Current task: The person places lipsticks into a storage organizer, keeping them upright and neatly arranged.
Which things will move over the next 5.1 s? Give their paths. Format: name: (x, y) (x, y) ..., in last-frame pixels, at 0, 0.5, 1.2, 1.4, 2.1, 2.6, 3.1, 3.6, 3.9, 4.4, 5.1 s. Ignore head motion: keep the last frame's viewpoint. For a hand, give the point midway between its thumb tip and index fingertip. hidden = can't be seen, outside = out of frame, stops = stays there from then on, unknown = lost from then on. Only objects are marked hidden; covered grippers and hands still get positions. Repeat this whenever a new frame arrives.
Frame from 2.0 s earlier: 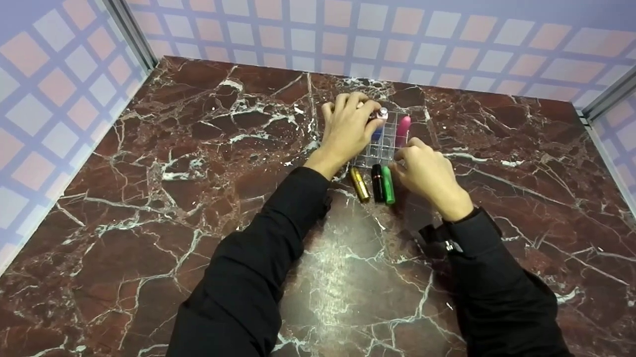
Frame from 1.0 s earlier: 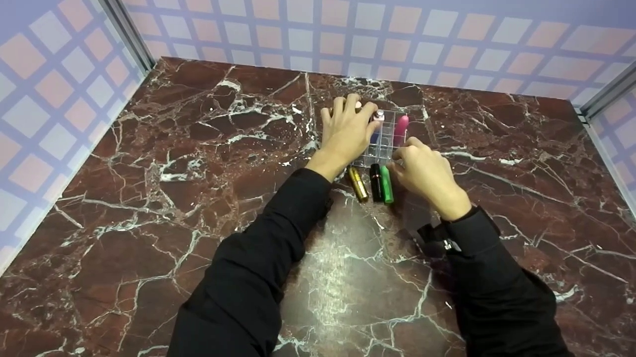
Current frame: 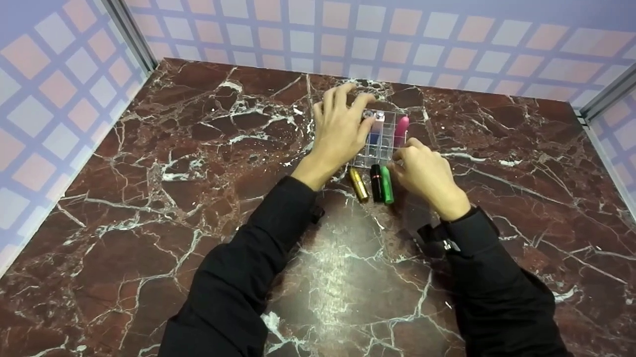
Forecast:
left hand: (368, 106) (360, 126) (347, 155) (346, 159) (346, 166) (344, 168) (345, 166) (346, 168) (343, 169) (343, 168) (343, 161)
right hand: (390, 160) (390, 160) (381, 161) (372, 171) (364, 196) (363, 197) (360, 193) stops

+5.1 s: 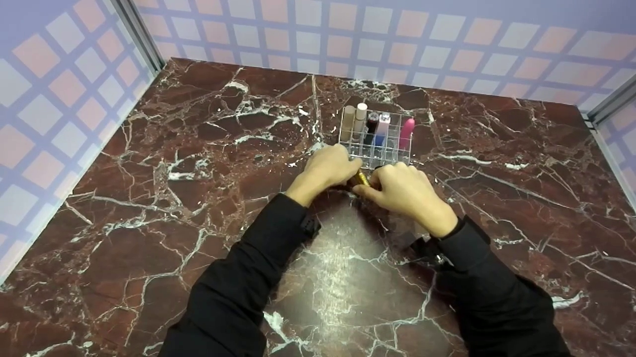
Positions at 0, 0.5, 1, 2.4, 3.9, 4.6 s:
gold lipstick: (363, 178) (363, 173) (363, 168) (366, 160) (370, 151) (377, 145)
left hand: (348, 163) (348, 156) (348, 152) (352, 146) (367, 130) (376, 125)
right hand: (365, 190) (367, 187) (366, 184) (367, 178) (366, 170) (375, 164)

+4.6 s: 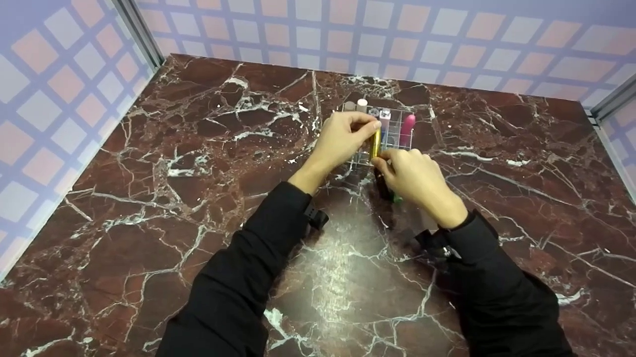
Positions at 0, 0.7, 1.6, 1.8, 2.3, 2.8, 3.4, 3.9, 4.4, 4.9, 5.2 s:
gold lipstick: (377, 142) (387, 119) hidden hidden hidden hidden hidden hidden hidden hidden hidden
left hand: (376, 121) (390, 95) (406, 100) (407, 102) (406, 107) (405, 112) (400, 110) stops
right hand: (375, 160) (399, 153) (399, 162) stops

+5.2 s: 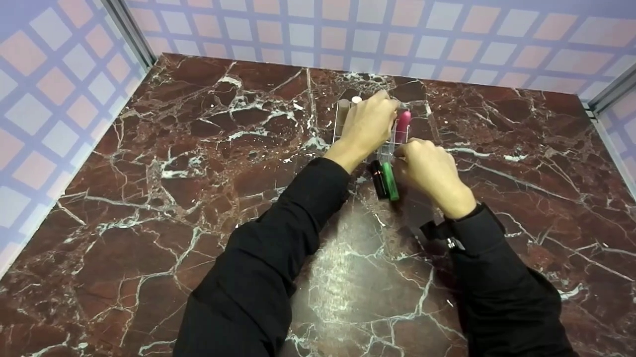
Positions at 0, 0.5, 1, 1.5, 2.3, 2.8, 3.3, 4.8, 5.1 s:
black lipstick with gold band: (379, 179) (379, 179) (379, 179) (379, 179) (379, 179) (379, 178) (377, 178) (367, 182) (366, 179)
left hand: (392, 107) (396, 104) (382, 116) (375, 138) (357, 146) (354, 153) (354, 157) stops
right hand: (396, 159) (397, 160) (395, 159) (393, 157) (380, 173) (379, 188) stops

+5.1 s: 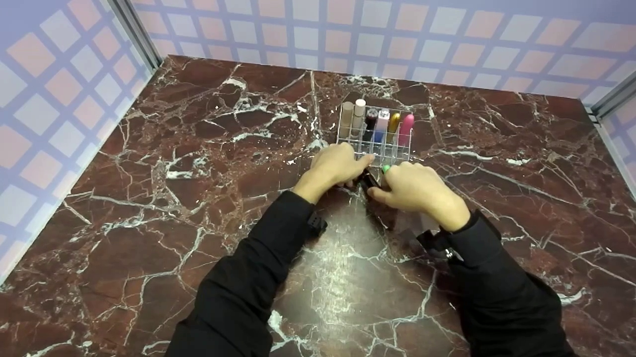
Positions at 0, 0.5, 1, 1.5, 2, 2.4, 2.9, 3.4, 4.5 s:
black lipstick with gold band: (369, 181) (368, 180) (369, 179) (370, 177) (370, 174) (370, 173) (370, 172) (372, 166) (373, 156)
left hand: (359, 164) (358, 163) (358, 162) (356, 159) (358, 155) (358, 151) (359, 152) (362, 148) (370, 133)
right hand: (378, 192) (378, 191) (377, 192) (378, 190) (377, 188) (375, 187) (375, 188) (376, 184) (374, 178)

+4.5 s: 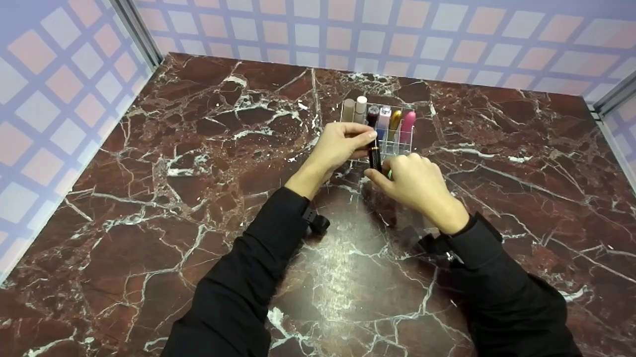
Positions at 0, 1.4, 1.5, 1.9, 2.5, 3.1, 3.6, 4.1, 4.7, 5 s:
black lipstick with gold band: (375, 154) (368, 139) (366, 136) (359, 125) (350, 118) (348, 121) (348, 124) (347, 126) (347, 132) (346, 133)
left hand: (371, 130) (366, 112) (364, 110) (358, 101) (351, 99) (348, 102) (349, 103) (350, 106) (348, 114) (348, 114)
right hand: (375, 175) (375, 163) (377, 163) (384, 162) (389, 156) (388, 158) (398, 156) (401, 152) stops

